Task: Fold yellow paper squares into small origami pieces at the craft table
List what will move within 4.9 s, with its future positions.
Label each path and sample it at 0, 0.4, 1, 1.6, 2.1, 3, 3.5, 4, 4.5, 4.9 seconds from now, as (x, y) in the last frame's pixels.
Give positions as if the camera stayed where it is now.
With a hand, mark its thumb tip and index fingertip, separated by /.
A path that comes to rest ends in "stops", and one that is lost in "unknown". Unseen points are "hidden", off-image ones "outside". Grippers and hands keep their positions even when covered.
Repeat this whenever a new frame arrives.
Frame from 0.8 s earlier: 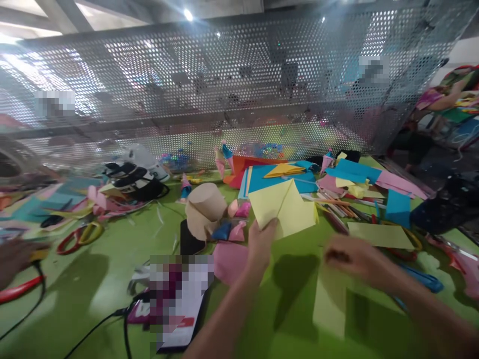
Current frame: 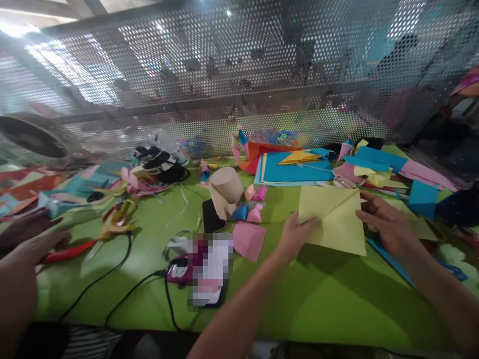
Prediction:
yellow paper square: (332, 218) (328, 213) (321, 273) (325, 272) (326, 266) (326, 268) (327, 267) (326, 268) (322, 265) (322, 264)
left hand: (324, 220)/(320, 217) (313, 214)/(314, 216) (292, 286)/(297, 249) (312, 309)/(314, 290) (297, 280)/(292, 253) (300, 274)/(297, 264) (297, 278)/(299, 268) stops
right hand: (356, 209)/(352, 193) (358, 213)/(353, 193) (363, 283)/(344, 282) (359, 284)/(354, 282) (350, 267)/(346, 251) (358, 279)/(343, 266) (360, 283)/(344, 267) (359, 283)/(342, 267) (350, 270)/(338, 262) (350, 267)/(337, 261)

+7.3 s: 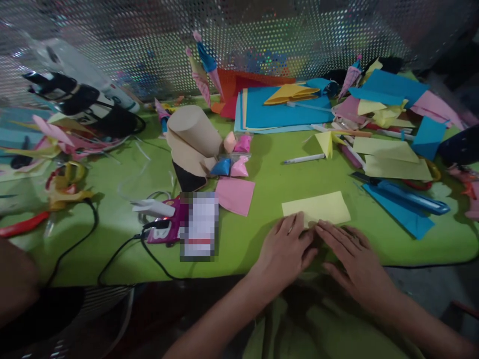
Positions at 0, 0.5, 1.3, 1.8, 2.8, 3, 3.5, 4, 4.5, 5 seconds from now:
yellow paper square: (316, 210) (315, 212) (316, 213) (315, 214) (334, 231) (336, 233) (331, 235) (327, 217) stops
left hand: (314, 248)/(312, 231) (304, 250)/(310, 227) (292, 227)/(288, 203) (305, 226)/(299, 203) (314, 262)/(322, 228) (294, 243)/(317, 233) (296, 254)/(322, 238) (298, 231)/(298, 237) (295, 224)/(295, 222) (294, 224)/(295, 219)
right hand: (321, 261)/(313, 230) (347, 247)/(338, 225) (347, 248)/(338, 225) (339, 238)/(333, 214) (356, 231)/(355, 232) (359, 232)/(358, 229) (364, 237)/(341, 231) (358, 229)/(355, 231) (355, 219)/(359, 220) (354, 225)/(347, 220)

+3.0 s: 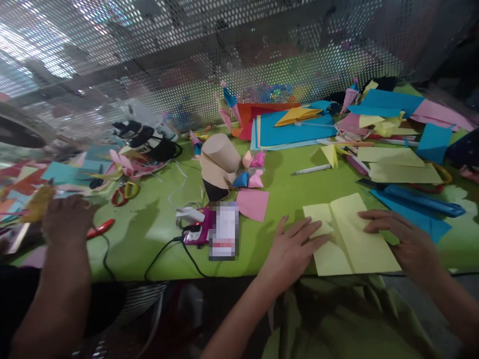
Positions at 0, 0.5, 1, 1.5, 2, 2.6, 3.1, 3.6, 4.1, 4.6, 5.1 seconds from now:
yellow paper square: (346, 235) (342, 239) (337, 221) stops
left hand: (306, 246)/(328, 236) (309, 257)/(333, 242) (310, 235)/(310, 241) (307, 229)/(306, 226) (306, 229)/(306, 224) (305, 226)/(307, 224) (305, 226)/(308, 224) (307, 227)/(310, 224) (319, 244)/(334, 226) (336, 260)/(333, 237) (330, 259)/(334, 233)
right hand: (369, 234)/(367, 232) (377, 241)/(352, 235) (368, 232)/(366, 235) (365, 223)/(370, 224) (364, 229)/(357, 224) (362, 225)/(355, 221) (363, 225)/(355, 221) (362, 225)/(355, 221) (360, 224)/(354, 220) (345, 257)/(331, 234) (363, 263)/(350, 236)

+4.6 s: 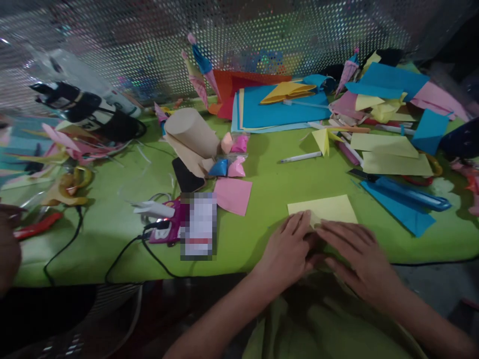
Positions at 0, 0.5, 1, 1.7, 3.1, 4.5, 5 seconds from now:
yellow paper square: (323, 212) (322, 215) (322, 215) (322, 226) (332, 183) (321, 177) (318, 179)
left hand: (321, 255)/(319, 231) (314, 255)/(320, 228) (291, 256)/(300, 232) (287, 251)/(293, 238) (290, 180)/(286, 162) (286, 167)/(286, 162) (279, 159)/(290, 153)
right hand: (330, 254)/(318, 231) (347, 257)/(337, 233) (349, 256)/(338, 232) (366, 245)/(361, 229) (360, 180)/(349, 188) (351, 155)/(350, 151) (357, 161)/(349, 167)

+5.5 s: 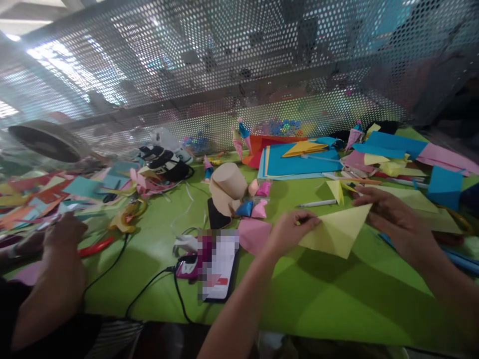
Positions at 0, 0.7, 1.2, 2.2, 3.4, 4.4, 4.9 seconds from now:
yellow paper square: (335, 229) (341, 235) (345, 243) (351, 227) (335, 209) (349, 222) (349, 226)
left hand: (321, 220)/(321, 225) (331, 223)/(328, 227) (330, 226)/(328, 234) (326, 224)/(322, 230) (318, 216)/(316, 222) (323, 220)/(327, 222) (320, 219)/(325, 224)
right hand: (365, 212)/(357, 197) (348, 217)/(348, 213) (340, 225)/(340, 223) (354, 212)/(353, 211) (360, 205)/(363, 197) (346, 217)/(337, 215) (343, 219)/(335, 216)

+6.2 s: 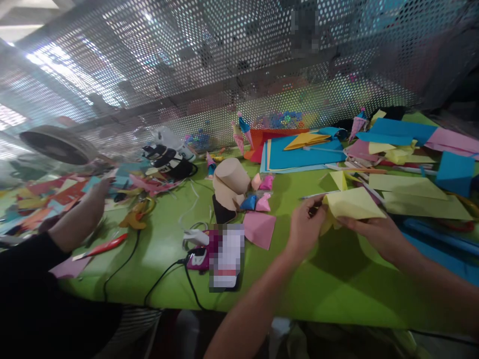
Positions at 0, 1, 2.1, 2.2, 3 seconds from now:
left hand: (324, 206)/(330, 197) (324, 206)/(327, 206) stops
right hand: (337, 218)/(336, 207) (338, 212)/(332, 211) (343, 211)/(339, 209) stops

